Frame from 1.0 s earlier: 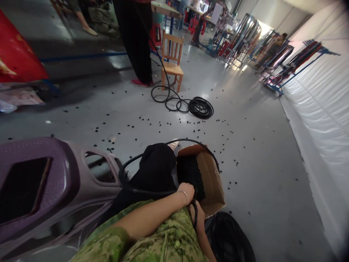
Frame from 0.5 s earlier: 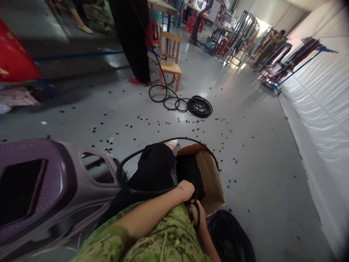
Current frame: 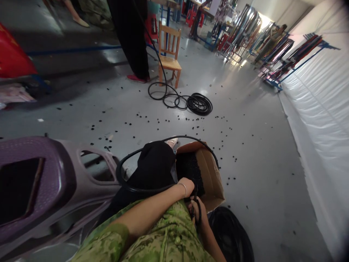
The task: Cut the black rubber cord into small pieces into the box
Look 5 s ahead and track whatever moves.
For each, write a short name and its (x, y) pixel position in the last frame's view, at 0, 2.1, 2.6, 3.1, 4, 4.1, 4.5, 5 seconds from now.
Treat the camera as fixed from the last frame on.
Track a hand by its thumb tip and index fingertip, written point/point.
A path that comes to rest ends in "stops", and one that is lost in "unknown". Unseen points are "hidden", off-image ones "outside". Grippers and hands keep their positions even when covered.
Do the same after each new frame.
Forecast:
long black rubber cord: (119, 170) hidden (117, 168) (116, 168) (114, 175) stops
right hand: (191, 199)/(190, 200) (189, 199)/(189, 200) (191, 203)/(192, 199) (192, 204)/(192, 201) (192, 207)/(192, 201) unknown

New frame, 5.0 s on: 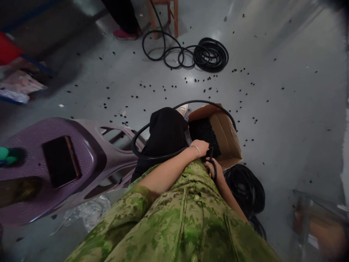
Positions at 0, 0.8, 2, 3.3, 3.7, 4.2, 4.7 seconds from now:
long black rubber cord: (134, 143) (133, 143) (133, 135) stops

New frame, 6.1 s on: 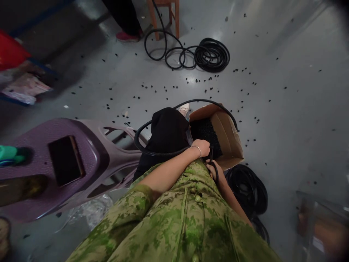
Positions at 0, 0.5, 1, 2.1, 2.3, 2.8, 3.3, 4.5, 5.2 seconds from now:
long black rubber cord: (136, 138) (136, 136) (135, 135) (135, 135) (135, 134) (140, 127) (137, 122) (137, 115) (142, 116)
left hand: (209, 148)/(206, 148) (210, 152)/(206, 150) (210, 152)/(206, 151) (209, 154)/(206, 152) (209, 153)/(205, 152) (206, 150)/(205, 150) (209, 152)/(205, 152) (207, 154)/(206, 154) (207, 155)/(206, 155)

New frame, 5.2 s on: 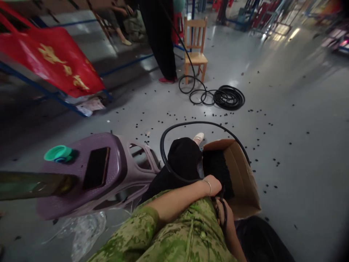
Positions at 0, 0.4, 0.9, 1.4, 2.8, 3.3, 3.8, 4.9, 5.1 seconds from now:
long black rubber cord: (162, 140) (164, 141) (164, 137) (163, 130) (165, 127) (164, 129) (165, 127) stops
left hand: (216, 192)/(215, 193) (216, 191)/(215, 191) (215, 190)/(215, 189) (217, 193)/(214, 190) (215, 189)/(213, 186) (213, 187)/(212, 185) (218, 186)/(214, 184) (218, 190)/(216, 189) (218, 190)/(216, 188)

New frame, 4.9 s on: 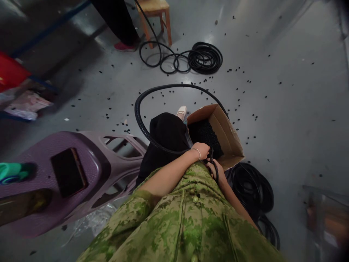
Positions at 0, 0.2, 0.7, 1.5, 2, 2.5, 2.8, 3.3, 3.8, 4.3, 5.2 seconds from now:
long black rubber cord: (137, 106) (139, 106) (138, 106) (137, 105) (138, 106) (137, 105) (138, 106) (138, 105) (140, 97) (184, 117) (184, 116)

